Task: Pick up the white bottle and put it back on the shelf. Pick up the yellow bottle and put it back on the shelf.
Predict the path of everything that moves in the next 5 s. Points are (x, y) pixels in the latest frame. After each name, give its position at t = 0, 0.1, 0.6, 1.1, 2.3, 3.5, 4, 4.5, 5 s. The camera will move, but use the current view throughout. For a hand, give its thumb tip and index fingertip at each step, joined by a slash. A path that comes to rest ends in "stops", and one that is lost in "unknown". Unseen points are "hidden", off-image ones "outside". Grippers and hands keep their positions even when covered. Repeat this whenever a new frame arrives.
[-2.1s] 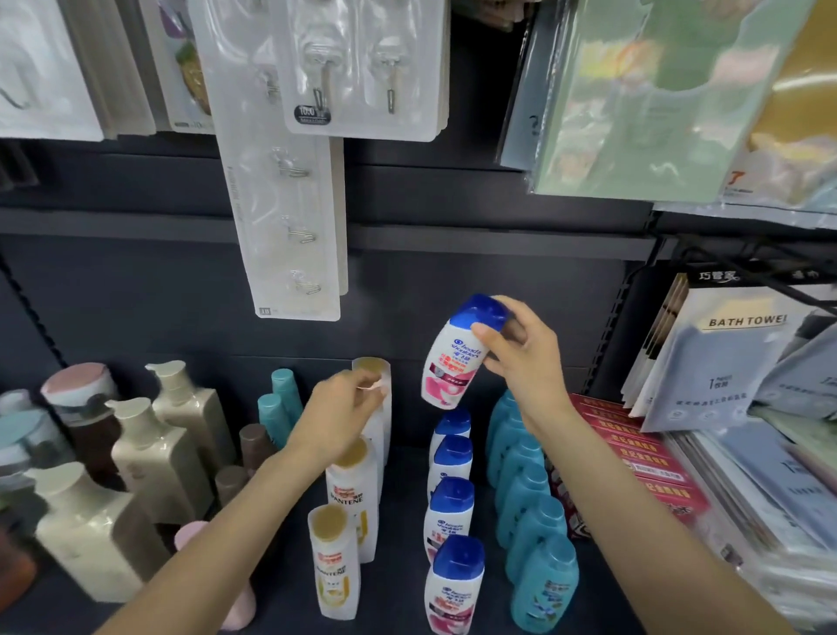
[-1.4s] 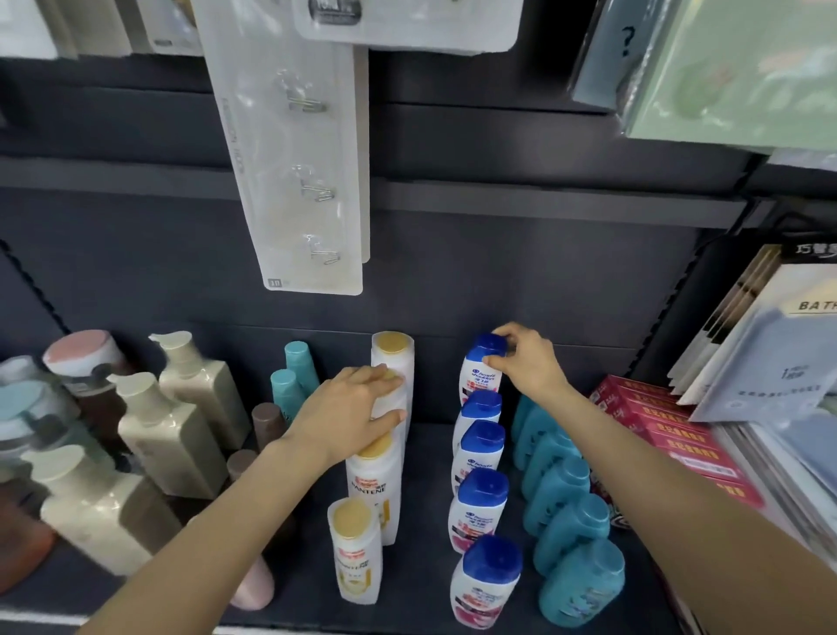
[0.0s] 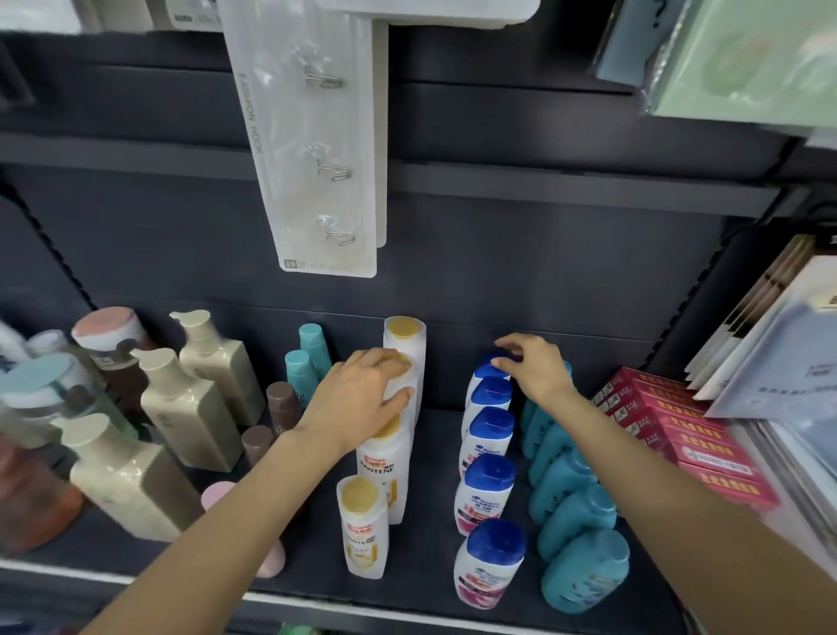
small Pantene bottle with yellow cap: (364, 526) (364, 526) (364, 526) (361, 533) (235, 488) (202, 484) (239, 474) (295, 524) (353, 545)
left hand: (410, 384)/(412, 353) (405, 385)/(408, 360) (280, 506)/(293, 480) (224, 548)/(241, 479) (117, 582)/(98, 536) (9, 513)/(70, 504) (118, 520)/(160, 510) (195, 519)/(214, 494) (214, 534)/(241, 489)
right hand: (495, 360)/(498, 342) (487, 362)/(487, 346) (385, 490)/(378, 451) (343, 527)/(349, 483) (318, 460)/(309, 469) (241, 527)/(312, 404) (312, 454)/(317, 424) (293, 487)/(322, 450) (342, 540)/(357, 492)

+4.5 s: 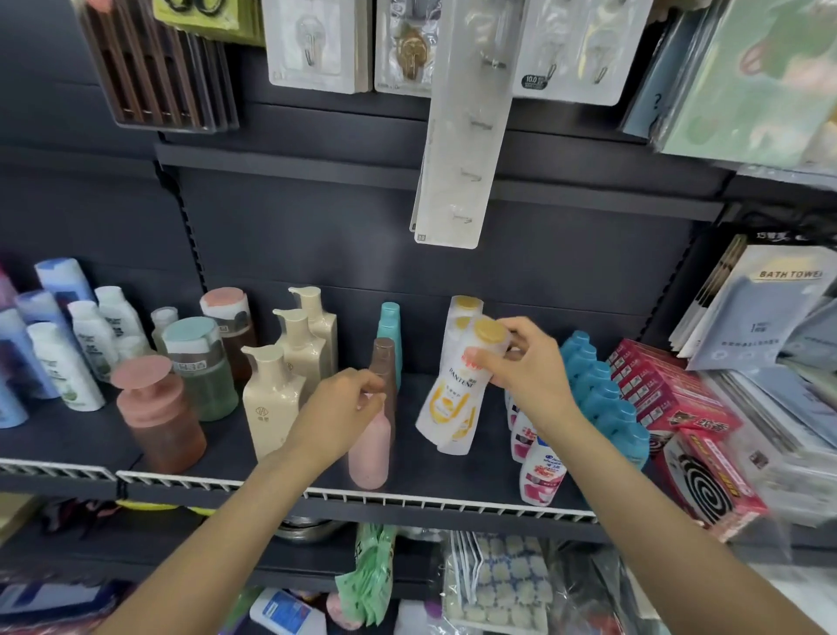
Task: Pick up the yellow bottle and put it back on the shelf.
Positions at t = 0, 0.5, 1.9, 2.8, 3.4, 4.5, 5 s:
small Pantene bottle with yellow cap: (460, 384) (461, 437) stops
large Pantene bottle with yellow cap: (459, 435) (459, 435) (463, 386) (496, 291) (497, 296) (490, 279) (479, 276)
left hand: (381, 393)/(385, 383) (378, 416)/(387, 392) (483, 380)/(476, 342) (487, 264)/(461, 238) (442, 273)/(436, 260) (455, 233)/(458, 232) (476, 236)/(456, 254)
right hand: (468, 353)/(483, 332) (458, 427)/(463, 398) (546, 397)/(540, 378) (545, 324)/(531, 339) (577, 300)/(560, 298) (550, 318)/(529, 310) (521, 337)/(535, 306)

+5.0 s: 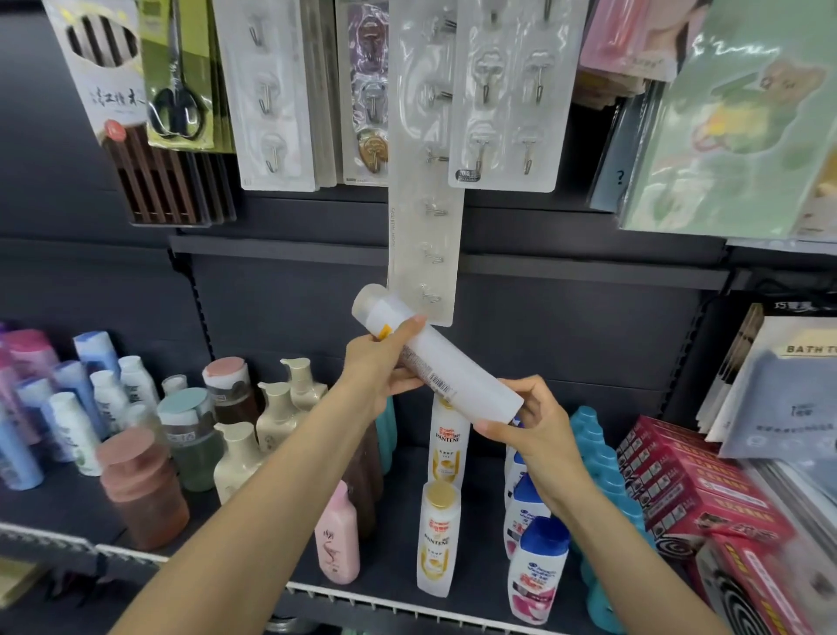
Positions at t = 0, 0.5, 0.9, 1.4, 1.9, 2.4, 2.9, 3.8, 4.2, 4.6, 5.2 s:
large Pantene bottle with yellow cap: (437, 357) (444, 370) (443, 392) (450, 439) (451, 470) stops
large Pantene bottle with yellow cap: (449, 443) (449, 443) (449, 443) (449, 443) (449, 443) (449, 443) (475, 393) (491, 371) (503, 339) (488, 357) (481, 355)
left hand: (425, 320)/(413, 335) (439, 339)/(430, 316) (439, 351)/(422, 324) (467, 434)/(465, 389) (451, 461)/(458, 422) (449, 453)/(453, 410) (459, 396)/(450, 377) (470, 381)/(468, 351) (463, 331)/(454, 298) (425, 324)/(413, 300) (402, 330)/(400, 327)
right hand: (476, 427)/(493, 392) (453, 434)/(466, 378) (460, 443)/(474, 390) (520, 481)/(516, 451) (530, 486)/(525, 464) (528, 471)/(524, 452) (530, 452)/(524, 426) (506, 425)/(506, 407) (494, 415)/(510, 381) (518, 399)/(502, 398) (524, 381)/(523, 366)

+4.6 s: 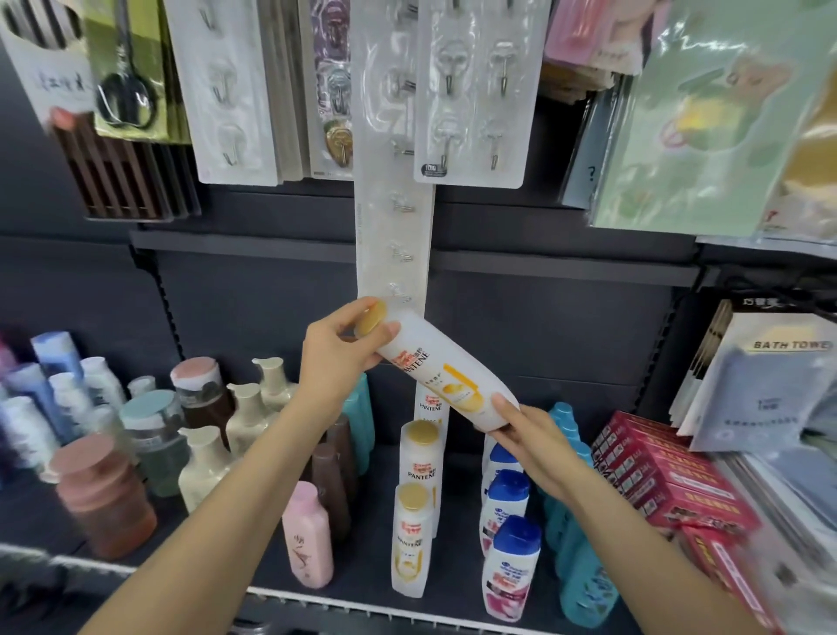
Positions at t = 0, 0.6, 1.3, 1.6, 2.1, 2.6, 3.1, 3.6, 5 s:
large Pantene bottle with yellow cap: (438, 367) (433, 360) (429, 357) (432, 365) (435, 363) (443, 369) (440, 379) (443, 367) (434, 411)
left hand: (393, 325)/(381, 300) (370, 331)/(370, 327) (370, 334)/(358, 309) (372, 353)/(359, 317) (383, 336)/(359, 297) (380, 322)/(366, 327) (403, 328)/(393, 306) (421, 329)/(404, 305) (435, 411)/(447, 385)
right hand: (490, 399)/(475, 398) (496, 381)/(496, 366) (493, 391)/(492, 369) (490, 406)/(506, 366) (479, 420)/(494, 374) (489, 415)/(498, 376) (447, 405)/(448, 348) (449, 402)/(460, 351) (504, 447)/(495, 431)

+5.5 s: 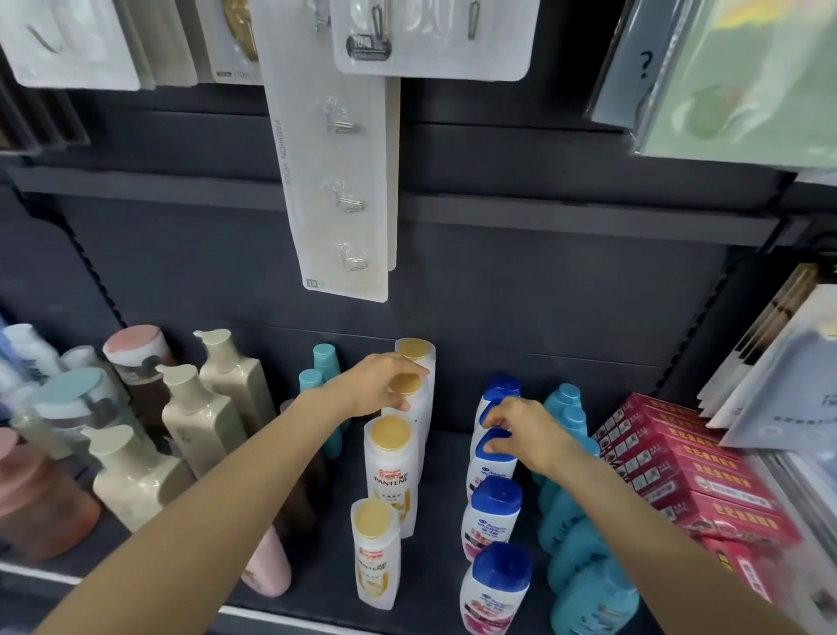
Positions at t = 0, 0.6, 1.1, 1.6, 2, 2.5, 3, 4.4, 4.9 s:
large Pantene bottle with yellow cap: (417, 361) (416, 372) (420, 378) (454, 329) (451, 312) (388, 328) (394, 333) (392, 345) (400, 350)
left hand: (407, 402)/(427, 367) (427, 351)/(413, 334) (434, 369)/(424, 340) (463, 311)/(455, 259) (395, 282)/(372, 226) (216, 324)/(211, 281) (192, 335)/(230, 323) (227, 407)/(210, 293) (332, 315)/(303, 294)
right hand: (485, 440)/(482, 420) (496, 383)/(493, 367) (496, 380)/(491, 363) (463, 390)/(474, 329) (480, 390)/(498, 350) (484, 383)/(455, 385) (473, 404)/(468, 358) (470, 379)/(460, 389) (420, 392)/(449, 319)

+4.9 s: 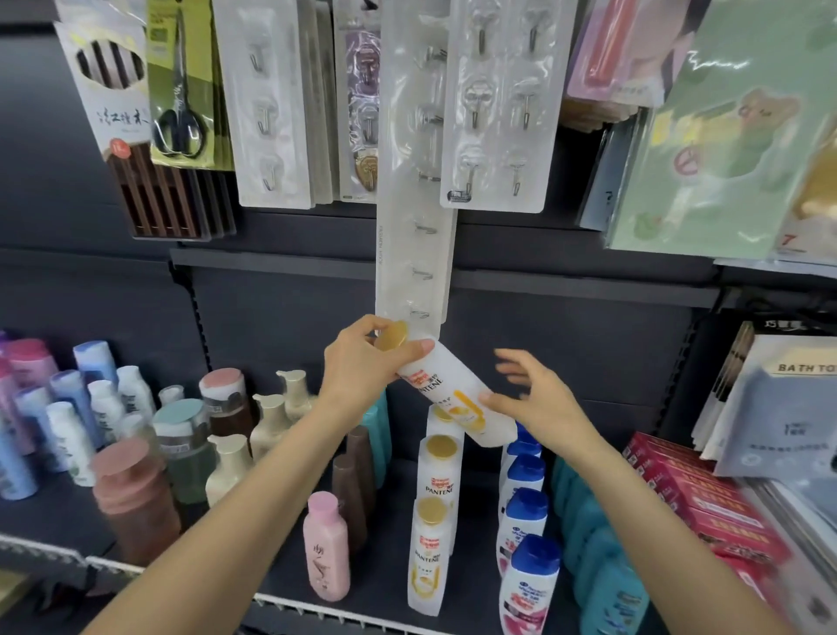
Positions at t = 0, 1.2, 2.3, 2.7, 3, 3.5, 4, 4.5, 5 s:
large Pantene bottle with yellow cap: (445, 385) (477, 402) (465, 424) (460, 422) (456, 419) (456, 418) (456, 411) (454, 397) (454, 397)
left hand: (426, 339)/(401, 328) (444, 406)/(437, 411) (442, 406)/(438, 408) (442, 409)/(439, 411) (442, 410)/(439, 411) (441, 412)/(439, 412) (441, 406)/(435, 411) (346, 427)/(349, 423) (246, 490)/(245, 427)
right hand: (476, 395)/(492, 349) (471, 393)/(478, 368) (462, 404)/(462, 377) (465, 401)/(459, 373) (468, 400)/(457, 378) (457, 399)/(458, 387) (462, 393)/(453, 377) (392, 417)/(383, 408) (313, 515)/(321, 492)

